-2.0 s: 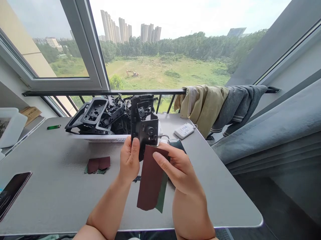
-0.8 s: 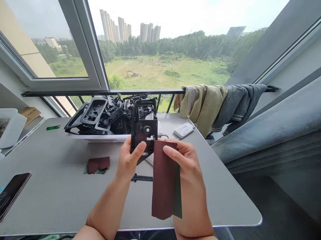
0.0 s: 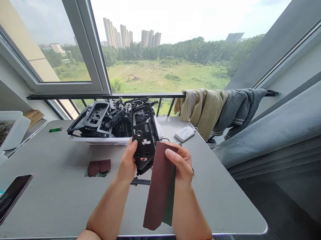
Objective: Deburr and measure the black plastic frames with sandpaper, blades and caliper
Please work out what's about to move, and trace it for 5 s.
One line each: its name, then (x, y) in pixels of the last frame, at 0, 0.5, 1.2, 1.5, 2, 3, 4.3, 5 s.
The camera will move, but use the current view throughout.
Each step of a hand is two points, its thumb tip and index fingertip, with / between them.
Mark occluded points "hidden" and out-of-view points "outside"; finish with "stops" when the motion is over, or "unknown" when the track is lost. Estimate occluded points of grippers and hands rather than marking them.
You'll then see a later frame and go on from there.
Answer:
black plastic frame: (144, 137) (142, 136) (140, 131) (140, 131) (136, 131) (113, 165) (123, 175) (129, 174)
large maroon sandpaper sheet: (160, 185) (161, 188) (163, 178) (163, 180) (166, 176) (137, 163) (142, 165) (142, 165)
left hand: (136, 139)/(143, 138) (145, 143)/(142, 139) (139, 139)/(136, 139) (143, 141)/(138, 140) (144, 144)/(134, 139) (110, 163)/(112, 162) (118, 153)/(131, 158) (118, 153)/(132, 155)
right hand: (165, 149)/(163, 156) (160, 151)/(160, 161) (160, 150)/(169, 164) (159, 152)/(169, 166) (169, 147)/(168, 155) (144, 160)/(145, 164) (144, 151)/(142, 149) (146, 145)/(144, 145)

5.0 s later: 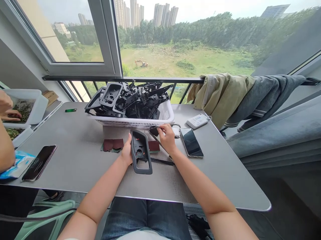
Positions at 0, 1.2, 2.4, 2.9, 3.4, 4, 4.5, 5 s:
black plastic frame: (141, 152) (138, 152) hidden (141, 157) (140, 158) (140, 158) (140, 153) (138, 151)
black wrapped deburring blade: (154, 131) (146, 150) (148, 148) (147, 139) (145, 143) (146, 146) hidden hidden
right hand: (158, 127)/(155, 127) (146, 155)/(140, 155) (147, 150)/(141, 150) (144, 137)/(138, 134) (142, 145)/(134, 142) (142, 147)/(135, 144) (137, 170)/(128, 170) (136, 152)/(130, 153)

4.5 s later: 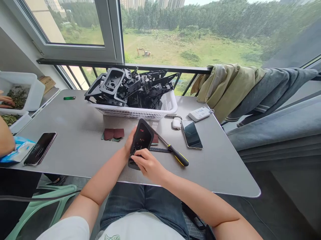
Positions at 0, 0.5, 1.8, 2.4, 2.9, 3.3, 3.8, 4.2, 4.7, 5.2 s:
black wrapped deburring blade: hidden hidden hidden hidden (148, 142) (150, 143) (166, 129) (159, 136) (159, 138) (158, 140)
left hand: (137, 125)/(147, 129) (133, 125)/(141, 130) (130, 124)/(142, 128) (130, 123)/(142, 127) (127, 122)/(141, 130) (132, 126)/(140, 126) (144, 135)/(144, 130) (150, 144)/(147, 136) (150, 150)/(150, 139) (148, 151)/(149, 140)
right hand: (138, 158)/(129, 158) (137, 142)/(131, 143) (137, 165)/(129, 168) (146, 160)/(139, 163) (143, 144)/(141, 140) (145, 143)/(144, 138) (163, 128)/(162, 124) (156, 133)/(151, 132) (156, 135)/(153, 135) (154, 137)/(152, 136)

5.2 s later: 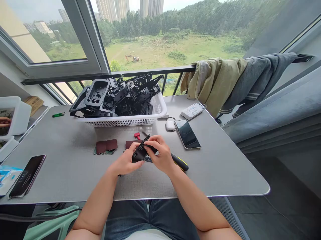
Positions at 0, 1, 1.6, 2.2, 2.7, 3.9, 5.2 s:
black plastic frame: (139, 153) (139, 150) (141, 150) (142, 152) (140, 151) (132, 154) (134, 151)
black wrapped deburring blade: (150, 148) (147, 150) (156, 143) (157, 144) (154, 145) (151, 146) (152, 148)
left hand: (143, 161)/(143, 148) (142, 160)/(141, 148) (142, 164)/(142, 151) (141, 166)/(144, 156) (140, 164)/(142, 154) (133, 154)/(137, 144) (138, 154)/(138, 143)
right hand: (146, 146)/(143, 146) (145, 146)/(144, 146) (152, 140)/(149, 141) (152, 141)/(149, 141) (151, 141)/(148, 141) (147, 144)/(144, 143) (147, 147)/(147, 148)

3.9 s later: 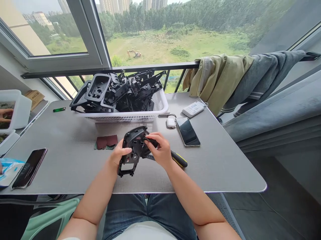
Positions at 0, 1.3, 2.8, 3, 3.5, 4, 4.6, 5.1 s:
black plastic frame: (132, 150) (134, 147) (145, 110) (146, 109) (142, 112) (142, 114) (143, 109) (145, 111)
black wrapped deburring blade: (151, 143) (152, 145) (163, 110) (164, 112) (164, 108) (163, 111) stops
left hand: (133, 149)/(137, 140) (138, 150)/(138, 139) (145, 117)/(148, 112) (146, 115)/(150, 112) (137, 106)/(139, 103) (139, 105)/(143, 104) (142, 114)/(144, 106) unknown
right hand: (147, 140)/(145, 139) (147, 143)/(147, 144) (156, 108)/(155, 104) (157, 110)/(156, 106) (159, 106)/(157, 103) (160, 108)/(159, 105) (156, 112)/(156, 101) (155, 115)/(155, 104)

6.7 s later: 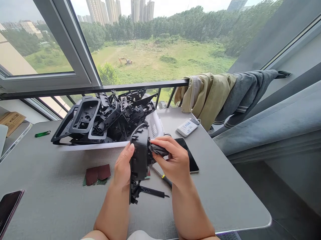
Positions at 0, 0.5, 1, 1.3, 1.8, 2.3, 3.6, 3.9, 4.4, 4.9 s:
black plastic frame: (139, 159) (138, 159) (138, 156) (141, 156) (141, 155) (144, 159) (140, 156) (138, 156) (133, 152) (126, 149)
black wrapped deburring blade: (160, 150) (150, 155) (149, 165) (158, 154) (151, 157) (161, 151) (152, 163) (154, 159) (145, 174) (155, 153)
left hand: (134, 144)/(142, 141) (130, 141)/(140, 144) (134, 143)/(134, 157) (137, 144)/(136, 156) (138, 145)/(138, 158) (138, 142)/(139, 156) (137, 142)/(134, 156) (133, 140)/(129, 155) (128, 140)/(123, 155) (117, 139)/(117, 153)
right hand: (153, 148)/(148, 144) (146, 160)/(137, 150) (143, 162)/(136, 162) (152, 150)/(146, 150) (146, 153)/(141, 153) (154, 148)/(150, 147) (143, 160)/(139, 161) (146, 159)/(141, 160) (138, 165)/(133, 168) (148, 153)/(142, 154)

